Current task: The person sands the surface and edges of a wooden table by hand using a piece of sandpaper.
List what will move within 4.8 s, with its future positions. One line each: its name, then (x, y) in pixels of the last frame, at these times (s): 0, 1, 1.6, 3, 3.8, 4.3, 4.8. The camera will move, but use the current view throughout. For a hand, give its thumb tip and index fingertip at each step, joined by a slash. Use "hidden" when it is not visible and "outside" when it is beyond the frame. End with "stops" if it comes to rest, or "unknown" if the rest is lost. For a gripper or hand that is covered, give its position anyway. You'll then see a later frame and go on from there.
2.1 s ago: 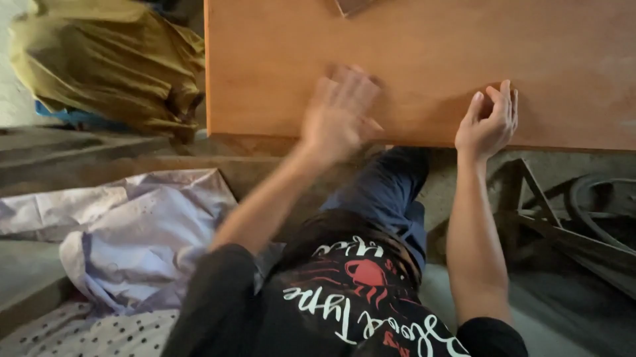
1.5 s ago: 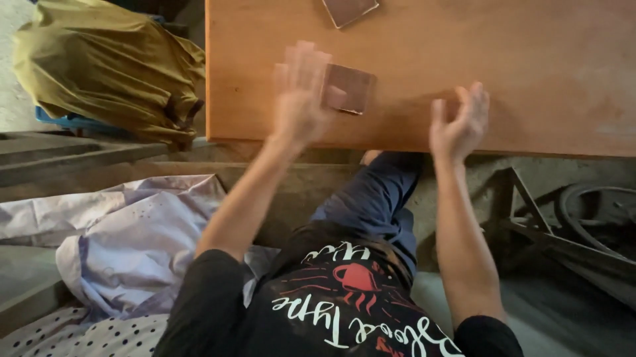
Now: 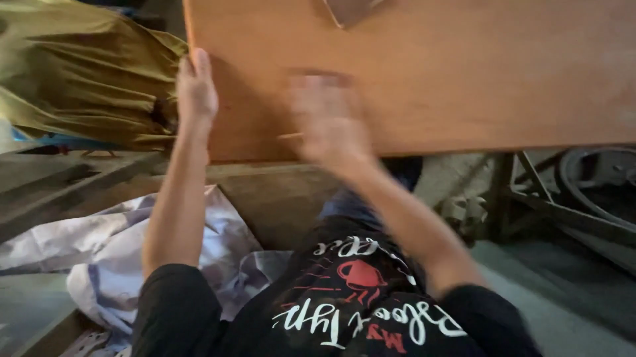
folded brown sandpaper piece: (320, 91) (486, 120) (418, 122) (489, 145) (504, 141) (383, 147) (297, 161)
left hand: (199, 51)/(207, 61) (191, 55)/(205, 76) (222, 73)/(191, 50) (195, 86)/(194, 71) (193, 86)/(193, 67) (192, 89)/(194, 77) (191, 87)/(195, 79)
right hand: (288, 137)/(293, 90) (448, 138)/(484, 104) (413, 147)/(396, 124) (438, 157)/(482, 122) (449, 154)/(504, 127) (389, 161)/(372, 150) (310, 188)/(282, 165)

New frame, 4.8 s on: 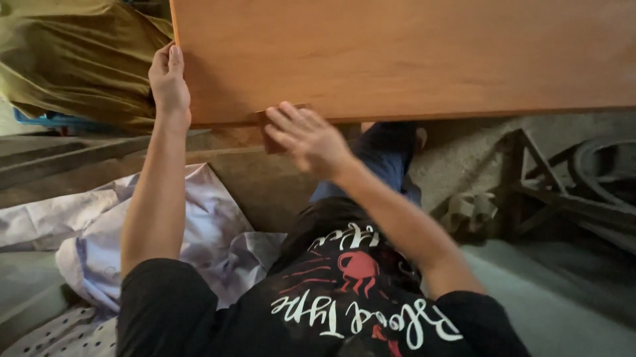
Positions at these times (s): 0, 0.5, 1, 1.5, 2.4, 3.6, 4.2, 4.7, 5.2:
folded brown sandpaper piece: (284, 127) (408, 100) (349, 92) (208, 94) (306, 84) (516, 97) (362, 96) (306, 110) (412, 86)
left hand: (173, 48)/(179, 43) (180, 45)/(183, 42) (383, 123)/(373, 78) (254, 106)/(217, 67) (348, 110)/(328, 66) (207, 25)/(166, 17) (188, 7)/(168, 10) (189, 5)/(185, 16) (251, 1)/outside
right hand: (298, 154)/(267, 128) (362, 134)/(388, 86) (457, 60)/(489, 37) (465, 61)/(492, 48) (469, 60)/(494, 46) (485, 107)/(524, 78) (362, 120)/(339, 90) (296, 150)/(290, 103) (380, 111)/(390, 75)

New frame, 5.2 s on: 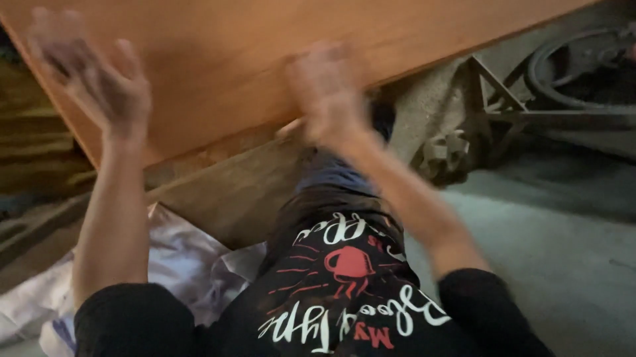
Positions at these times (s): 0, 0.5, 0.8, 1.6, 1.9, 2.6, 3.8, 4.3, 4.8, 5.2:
folded brown sandpaper piece: (320, 71) (469, 27) (310, 81) (443, 44) (350, 80) hidden (476, 11) (454, 31) (433, 49) (420, 61)
left hand: (116, 38)/(72, 12) outside outside outside outside (171, 21)/(130, 7) (185, 23)/(144, 11) (183, 31)/(144, 18) stops
right hand: (298, 106)/(294, 67) (436, 34)/(467, 1) (300, 126)/(299, 81) (443, 55)/(429, 31) (322, 116)/(334, 72) (381, 78)/(385, 39) (432, 53)/(447, 7) unknown

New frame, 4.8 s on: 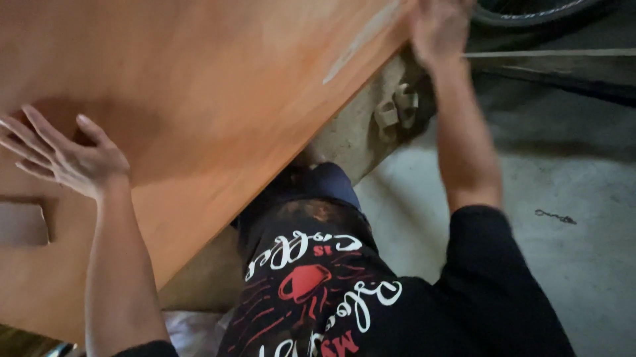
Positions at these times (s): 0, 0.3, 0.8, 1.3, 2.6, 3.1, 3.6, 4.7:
folded brown sandpaper piece: (328, 107) (320, 117) (355, 90) hidden (291, 88) hidden hidden (391, 51)
right hand: (412, 13)/outside (304, 144)/(310, 104) (321, 122)/(339, 83) (394, 43)/(407, 9) (268, 138)/(274, 91) (328, 51)/outside outside (386, 66)/(380, 60)

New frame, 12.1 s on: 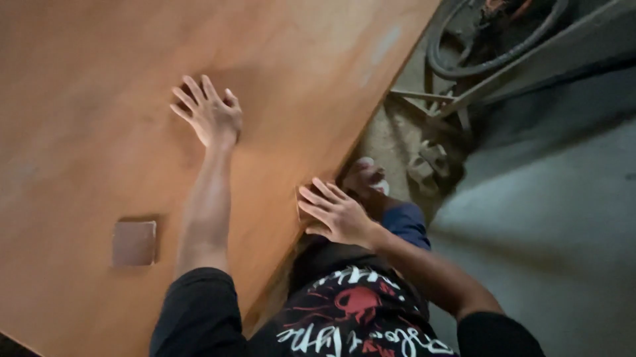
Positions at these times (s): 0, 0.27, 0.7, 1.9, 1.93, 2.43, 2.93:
folded brown sandpaper piece: (314, 203) (353, 127) (357, 127) (343, 147) (347, 135) (357, 117) (354, 121)
right hand: (304, 221)/(299, 194) (343, 140)/(347, 121) (340, 149)/(342, 130) (326, 168)/(329, 146) (333, 153)/(338, 134) (345, 133)/(349, 116) (345, 135)/(346, 124)

